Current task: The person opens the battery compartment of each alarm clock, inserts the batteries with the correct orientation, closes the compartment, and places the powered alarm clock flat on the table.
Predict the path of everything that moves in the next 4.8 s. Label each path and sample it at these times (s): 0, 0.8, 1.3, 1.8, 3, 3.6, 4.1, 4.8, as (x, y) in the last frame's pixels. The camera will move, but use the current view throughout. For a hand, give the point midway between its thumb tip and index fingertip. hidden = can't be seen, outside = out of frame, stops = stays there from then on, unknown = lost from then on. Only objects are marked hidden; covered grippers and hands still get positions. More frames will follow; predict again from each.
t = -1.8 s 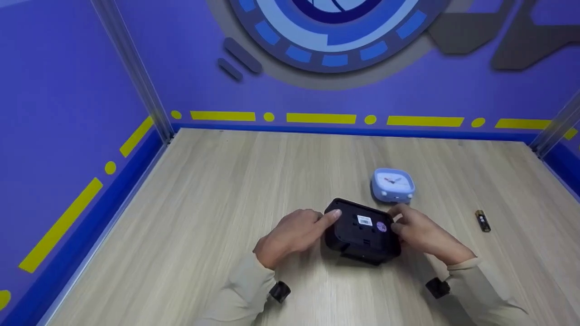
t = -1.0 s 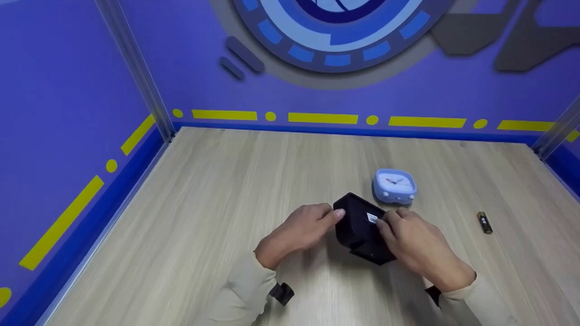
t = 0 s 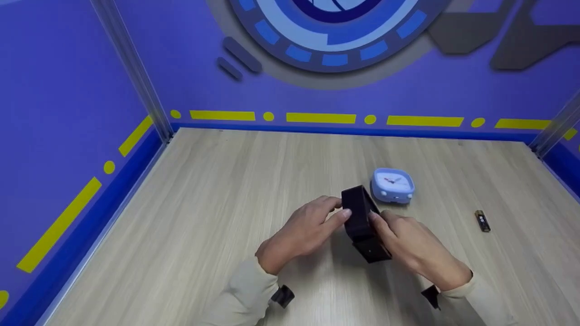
left hand: (349, 212) (358, 214) (357, 208) (356, 207) (346, 239) (348, 246) (348, 244) (344, 241)
right hand: (379, 225) (381, 223) (376, 217) (375, 214) (394, 207) (398, 216) (406, 220) (406, 227)

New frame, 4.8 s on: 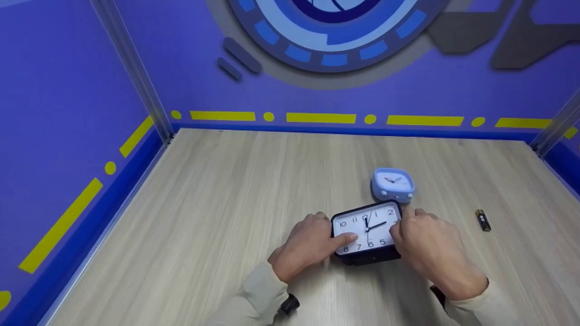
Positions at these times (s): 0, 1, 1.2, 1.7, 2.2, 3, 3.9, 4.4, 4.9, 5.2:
black rectangular alarm clock: (366, 233) (360, 232) (358, 232) (356, 234) (356, 234) (355, 234) (355, 234) (351, 235) (346, 234) (342, 233)
left hand: (345, 240) (337, 233) (334, 234) (332, 234) (332, 235) (331, 235) (324, 233) (317, 234) (312, 236) (310, 232)
right hand: (406, 226) (397, 231) (395, 233) (392, 239) (392, 241) (392, 240) (393, 242) (390, 242) (384, 242) (380, 240)

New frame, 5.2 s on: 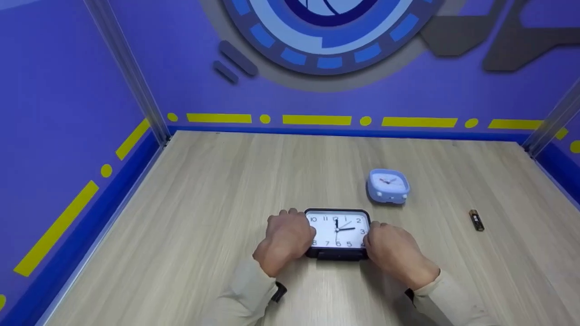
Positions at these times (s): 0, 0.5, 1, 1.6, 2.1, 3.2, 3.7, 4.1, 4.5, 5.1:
black rectangular alarm clock: (337, 234) (335, 232) (320, 219) (305, 207) (298, 196) (290, 185) stops
left hand: (306, 233) (304, 230) (288, 217) (278, 204) (273, 192) (264, 185) (262, 187) (274, 171) (314, 173) (350, 175)
right hand: (376, 241) (372, 238) (355, 227) (340, 214) (330, 205) (321, 189) (324, 196) (327, 205) (342, 205) (368, 194)

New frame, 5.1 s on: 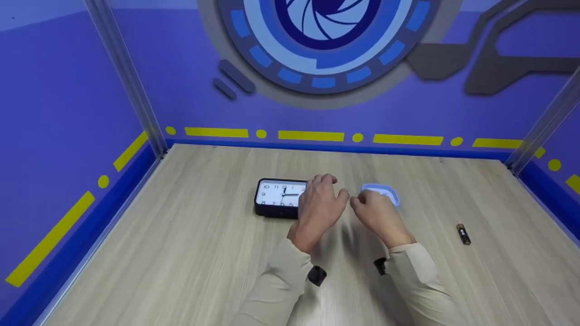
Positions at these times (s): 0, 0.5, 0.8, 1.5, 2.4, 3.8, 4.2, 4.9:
small light blue alarm clock: (382, 196) (382, 196) (379, 200) (376, 202) (373, 204) (364, 215) (358, 222) (344, 236)
left hand: (343, 189) (362, 188) (365, 194) (364, 206) (354, 208) unknown
right hand: (360, 207) (392, 193) (401, 196) (398, 208) (393, 215) (388, 226) (382, 233) (371, 248)

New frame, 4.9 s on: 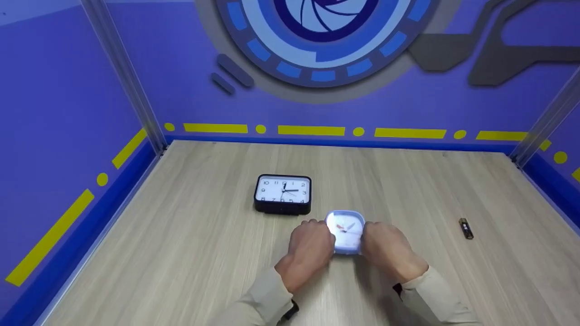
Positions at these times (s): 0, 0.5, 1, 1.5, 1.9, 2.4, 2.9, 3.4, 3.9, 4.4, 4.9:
left hand: (327, 242) (321, 242) (318, 237) (318, 232) (325, 230) (332, 231) (334, 232) (338, 231) (337, 233) (342, 233) (342, 235)
right hand: (373, 243) (367, 243) (366, 242) (364, 244) (365, 245) (362, 247) (359, 242) (356, 232) (355, 233) (358, 229) (361, 227)

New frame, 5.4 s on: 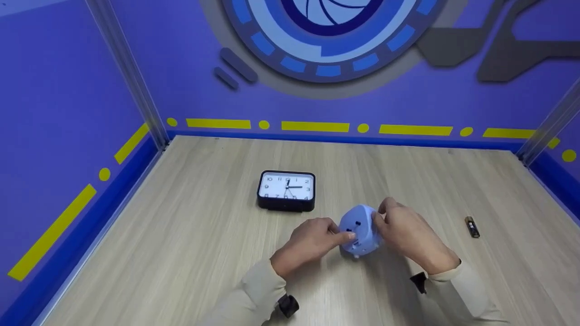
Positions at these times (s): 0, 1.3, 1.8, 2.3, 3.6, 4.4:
right hand: (379, 219) (380, 232) (376, 236) (375, 238) (361, 246) (361, 248)

